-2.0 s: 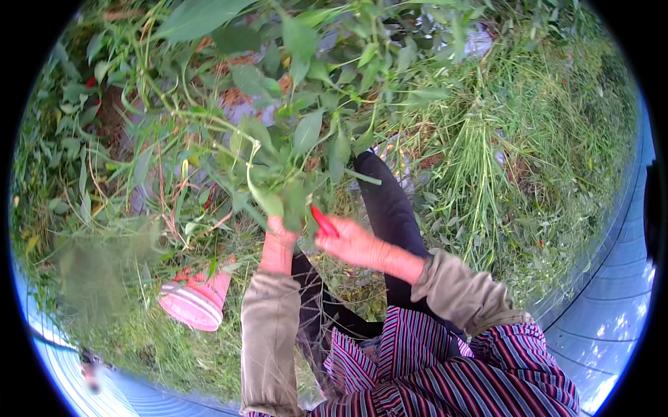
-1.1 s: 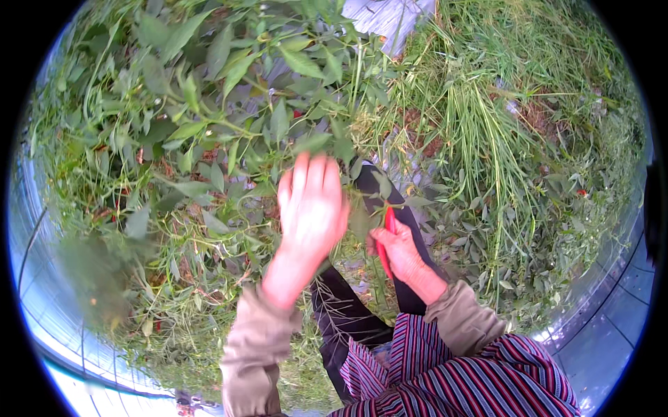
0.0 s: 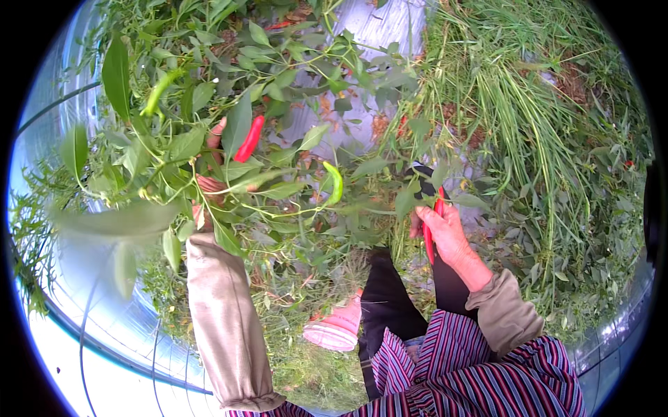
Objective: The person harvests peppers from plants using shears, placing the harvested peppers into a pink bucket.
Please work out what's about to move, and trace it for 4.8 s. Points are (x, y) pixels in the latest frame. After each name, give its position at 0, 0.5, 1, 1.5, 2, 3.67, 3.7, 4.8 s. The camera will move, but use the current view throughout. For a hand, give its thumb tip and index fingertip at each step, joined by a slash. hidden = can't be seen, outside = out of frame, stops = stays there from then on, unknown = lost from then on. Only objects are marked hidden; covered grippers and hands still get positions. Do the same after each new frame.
bunch of red chili peppers: (433, 225) (280, 192) (331, 245) (471, 151) (383, 137) (417, 253) (415, 251) (312, 358)
left hand: (213, 147)/(221, 148) (247, 153)/(255, 155) (258, 176)/(267, 178) (214, 184)/(222, 189) (201, 194)/(206, 206) (351, 184)/(332, 154) (355, 189)/(334, 160) (371, 341)/(369, 335)
right hand: (418, 206)/(415, 215) (266, 195)/(262, 186) (334, 261)/(346, 257) (462, 126)/(464, 131) (367, 134)/(371, 134) (394, 237)/(399, 226) (391, 238)/(396, 226) (316, 366)/(315, 357)

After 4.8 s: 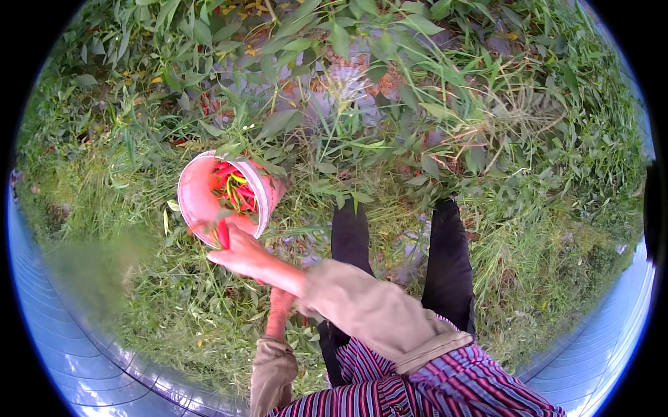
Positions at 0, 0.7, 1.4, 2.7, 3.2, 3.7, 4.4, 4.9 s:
pair of red chili peppers: hidden (328, 150) (328, 150) (328, 150) (315, 250) (369, 304) hidden hidden
left hand: (292, 280)/(284, 268) (315, 219)/(313, 212) (312, 153)/(314, 154) (298, 139)/(315, 130) (297, 134)/(309, 133) (310, 156)/(314, 151) (317, 170)/(319, 166) (292, 170)/(294, 166)
right hand: (221, 258)/(226, 237) (332, 179)/(331, 173) (307, 248)/(303, 235) (377, 258)/(373, 249) (344, 274)/(335, 249) (375, 275)/(373, 283) (202, 246)/(198, 220) (463, 173)/(467, 167)

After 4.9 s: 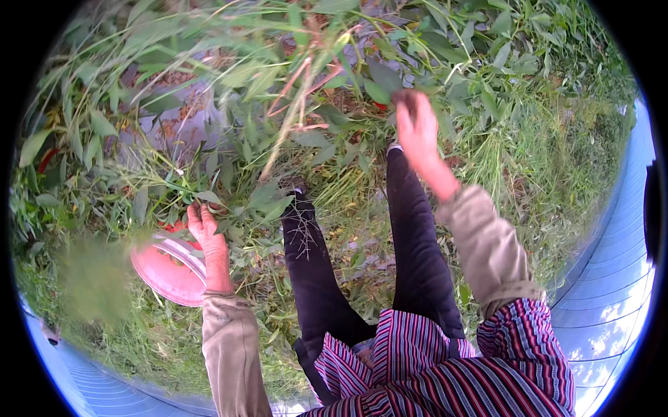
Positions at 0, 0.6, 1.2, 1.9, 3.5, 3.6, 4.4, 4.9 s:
long red chili peppers: hidden hidden hidden (323, 250) outside outside hidden hidden
left hand: (201, 206)/(202, 201) (356, 183)/(363, 164) (314, 188)/(310, 180) (175, 182)/(192, 157) (364, 237)/(361, 199) (316, 275)/(338, 229) (238, 283)/(233, 273) (229, 189)/(225, 180)
right hand: (389, 106)/(393, 95) (335, 154)/(344, 150) (277, 245)/(269, 224) (424, 225)/(420, 217) outside outside/(119, 411) unknown

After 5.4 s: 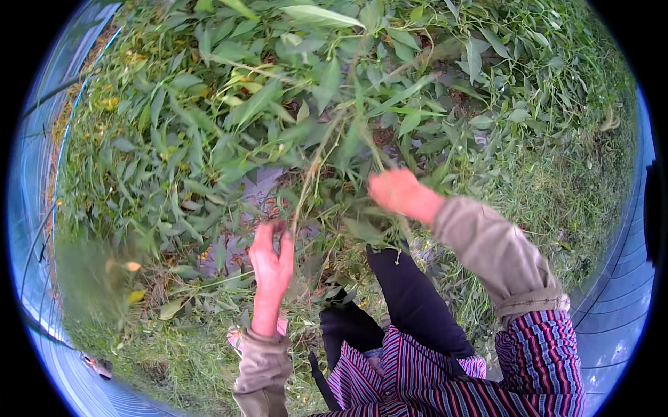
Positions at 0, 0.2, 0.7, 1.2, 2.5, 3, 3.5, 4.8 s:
bunch of red and green chili peppers: hidden hidden hidden hidden (425, 121) (425, 121) (425, 121) (437, 389)
left hand: (287, 234)/(282, 224) (337, 164)/(314, 146) (394, 104)/(393, 108) (416, 219)/(412, 202) (356, 255)/(359, 222) (474, 86)/outside (169, 150)/(201, 127) (372, 270)/(385, 233)
right hand: (383, 194)/(382, 191) (388, 215)/(387, 208) (377, 232)/(377, 226) (385, 259)/(386, 234) (358, 119)/(356, 104) (299, 165)/(296, 115) (328, 200)/(330, 169) (409, 351)/(396, 347)

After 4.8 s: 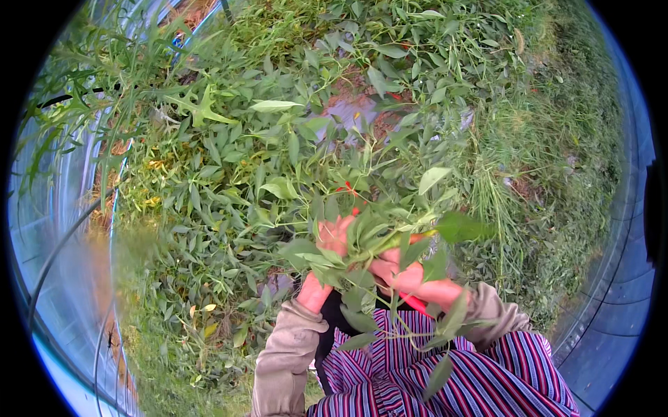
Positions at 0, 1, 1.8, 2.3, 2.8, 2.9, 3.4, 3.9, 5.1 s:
bunch of red and green chili peppers: (414, 300) (362, 327) (336, 192) (326, 228) (359, 275) (318, 264) (324, 229) (340, 329) (325, 243)
left hand: (359, 243)/(354, 217) (317, 227)/(312, 220) (205, 221)/(225, 237) (249, 231)/(263, 251) (219, 226)/(238, 244) (222, 223)/(241, 240) (215, 230)/(234, 246) (211, 233)/(230, 250) (252, 243)/(269, 261)
right hand: (368, 269)/(367, 273) (335, 303)/(333, 291) (290, 194)/(289, 181) (318, 214)/(317, 210) (326, 256)/(332, 252) (303, 240)/(305, 231) (294, 230)/(284, 212) (310, 329)/(305, 315) (305, 219)/(310, 208)

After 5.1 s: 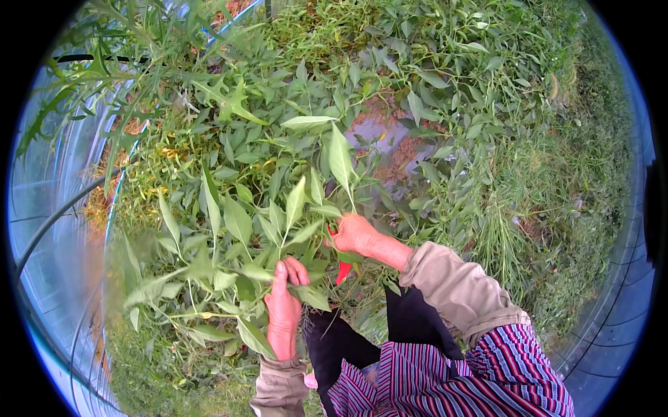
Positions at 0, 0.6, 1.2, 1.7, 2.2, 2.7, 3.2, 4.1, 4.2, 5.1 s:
bunch of red and green chili peppers: (343, 267) (405, 316) (446, 310) (409, 322) (317, 352) (303, 352) (315, 407) hidden hidden hidden
left hand: (276, 260)/(290, 281) (312, 264)/(321, 279) (430, 217)/(424, 182) (394, 307)/(374, 287) (311, 345)/(310, 321) (304, 351)/(296, 329) (304, 401)/(304, 400) (295, 359)/(295, 352) (284, 357)/(285, 351) (312, 209)/(307, 204)
right hand: (329, 240)/(334, 228) (380, 303)/(376, 294) (441, 287)/(430, 281) (391, 303)/(385, 296) (294, 335)/(295, 328) (281, 341)/(283, 333) (285, 338)/(293, 324) (218, 207)/(223, 181) (260, 256)/(259, 239) (287, 281)/(276, 266)

